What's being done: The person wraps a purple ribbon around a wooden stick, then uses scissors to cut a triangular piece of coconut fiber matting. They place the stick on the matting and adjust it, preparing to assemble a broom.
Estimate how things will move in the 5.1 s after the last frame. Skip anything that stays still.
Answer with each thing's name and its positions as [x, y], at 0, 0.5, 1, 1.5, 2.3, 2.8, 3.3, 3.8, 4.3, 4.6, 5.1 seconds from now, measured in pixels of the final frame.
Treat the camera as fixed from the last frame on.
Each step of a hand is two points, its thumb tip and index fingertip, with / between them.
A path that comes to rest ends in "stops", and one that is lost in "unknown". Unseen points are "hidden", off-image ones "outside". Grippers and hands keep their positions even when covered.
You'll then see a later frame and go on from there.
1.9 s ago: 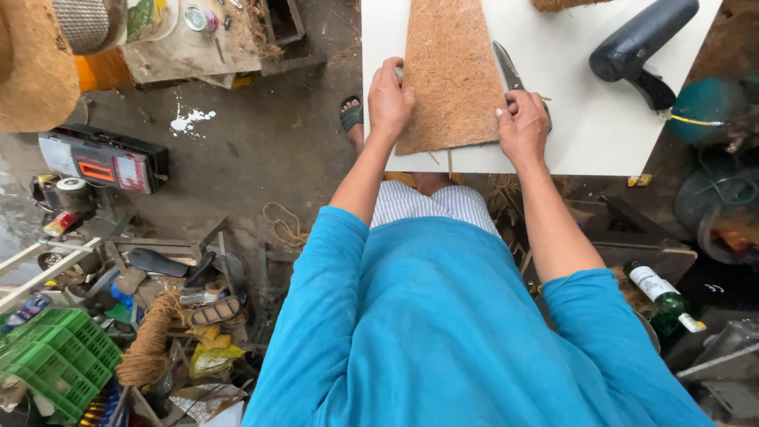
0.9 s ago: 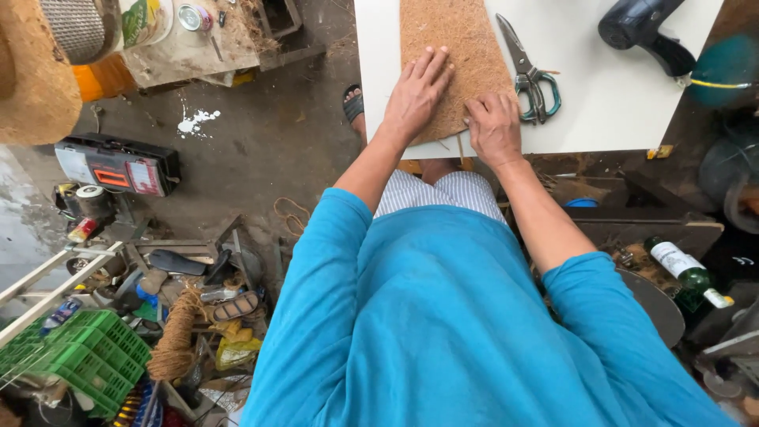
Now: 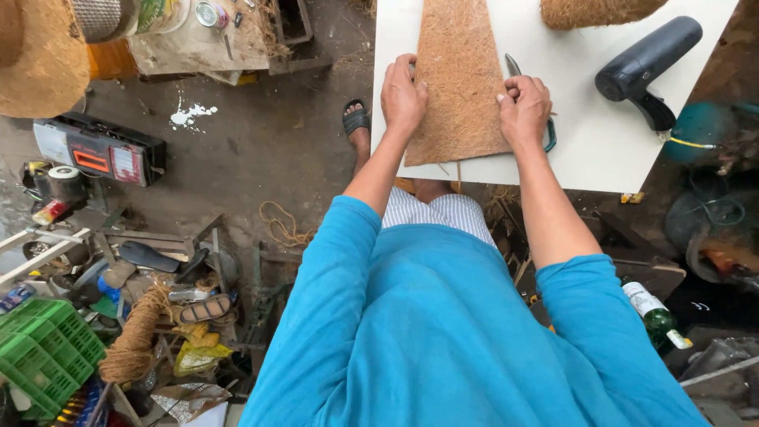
left hand: [419, 84]/[415, 61] [442, 96]/[452, 60] [440, 97]/[452, 61] [440, 97]/[451, 60] [441, 99]/[452, 60] [441, 97]/[452, 60] [439, 96]/[451, 59] [441, 96]/[451, 59] [448, 97]/[453, 63] [455, 92]/[454, 69] [455, 95]/[456, 61]
right hand: [503, 96]/[505, 88] [459, 123]/[458, 96] [464, 124]/[458, 97] [496, 156]/[492, 151] [486, 167]/[482, 162] [479, 171]/[479, 175] [510, 141]/[512, 135] [509, 123]/[516, 132] [482, 165]/[485, 161] [473, 165]/[474, 163] [463, 170]/[465, 167]

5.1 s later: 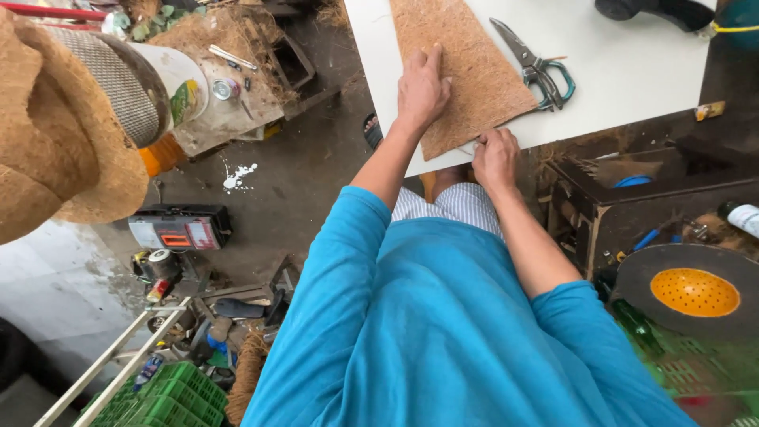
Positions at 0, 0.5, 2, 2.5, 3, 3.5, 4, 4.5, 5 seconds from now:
triangular coconut fiber mat: [459, 69] [464, 67] [447, 83] stops
left hand: [448, 77]/[437, 45] [433, 54]/[425, 77] [443, 128]/[433, 93] [443, 126]/[434, 92] [441, 124]/[430, 91] [440, 109]/[441, 76] [424, 107]/[440, 75] stops
right hand: [482, 145]/[482, 142] [472, 151]/[474, 156] [461, 143]/[455, 128] [461, 142]/[453, 127] [458, 144]/[451, 130] [459, 142]/[455, 128] [480, 149]/[473, 141] [467, 165]/[469, 165] [465, 162]/[471, 166]

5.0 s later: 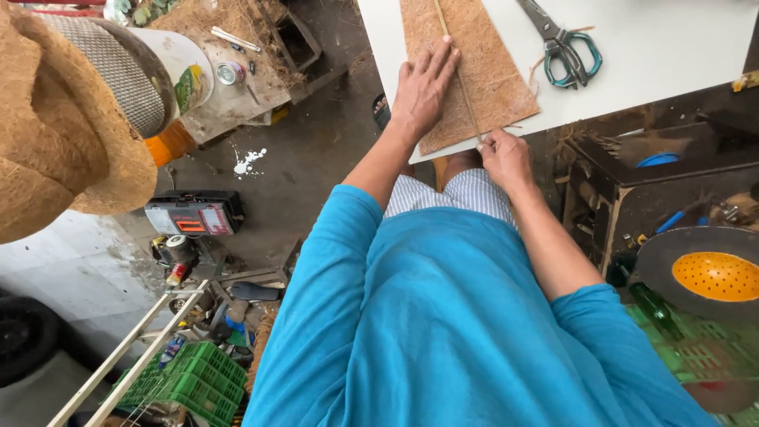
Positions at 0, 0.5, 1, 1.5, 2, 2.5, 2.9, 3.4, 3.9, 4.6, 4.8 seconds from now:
plain wooden stick: [451, 50] [451, 47] [448, 40] [441, 30] [221, 36] [281, 45] [294, 54] [305, 60] [266, 78] [220, 60] [215, 63]
purple ribbon-wrapped stick: hidden hidden hidden hidden hidden hidden hidden outside [327, 62] [283, 52] [278, 40]
left hand: [431, 87]/[455, 49] [434, 86]/[456, 49] [430, 90]/[456, 50] [452, 89]/[440, 47] [245, 94]/[237, 75] [292, 84]/[295, 78] [302, 87]/[306, 83] [309, 95]/[312, 92] [275, 96]/[278, 88] [224, 76]/[236, 63] [223, 80]/[234, 69]
right hand: [481, 144]/[487, 148] [479, 142]/[487, 149] [479, 144]/[489, 146] [475, 146]/[483, 142] [304, 152]/[315, 148] outside outside outside [330, 146]/[326, 138] [285, 174]/[278, 165] [279, 181]/[272, 174]

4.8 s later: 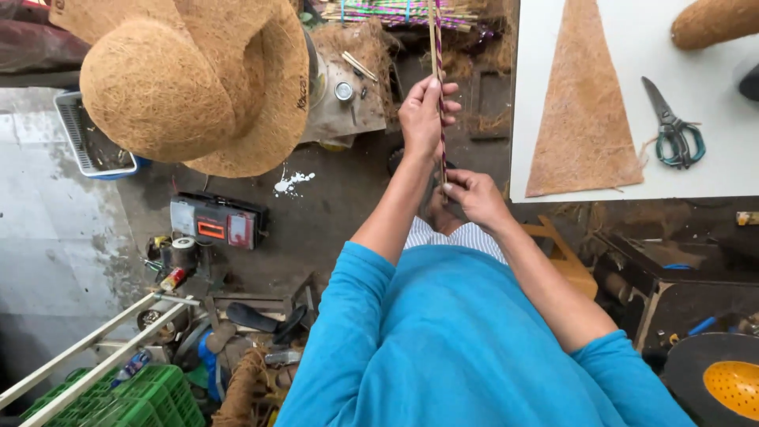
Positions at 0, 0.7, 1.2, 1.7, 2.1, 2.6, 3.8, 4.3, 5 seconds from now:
plain wooden stick: [434, 65] [377, 82] [381, 93] [575, 105] [755, 304] outside [661, 227] [676, 236] outside
purple ribbon-wrapped stick: [441, 74] [441, 122] [427, 61] [433, 54] stops
left hand: [436, 81]/[443, 76] [375, 141]/[370, 138] [367, 166]/[374, 162] [465, 151]/[473, 150] [579, 232]/[601, 233] [702, 232]/[697, 231] outside [670, 198]/[652, 201] [573, 258]/[564, 254]
right hand: [444, 184]/[434, 177] [468, 191]/[465, 187] [453, 106]/[462, 96] [607, 84]/[598, 85] outside outside [671, 250]/[655, 251] [738, 285]/[719, 281] outside

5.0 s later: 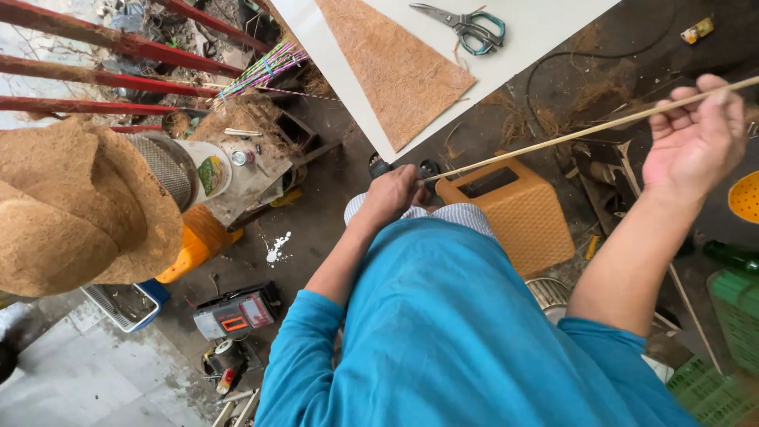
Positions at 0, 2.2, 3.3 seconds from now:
triangular coconut fiber mat: [397, 69] [359, 46] outside
plain wooden stick: [581, 133] outside outside
left hand: [421, 183]/[413, 183] [358, 64]/[349, 61] outside
right hand: [716, 92]/[701, 84] outside outside

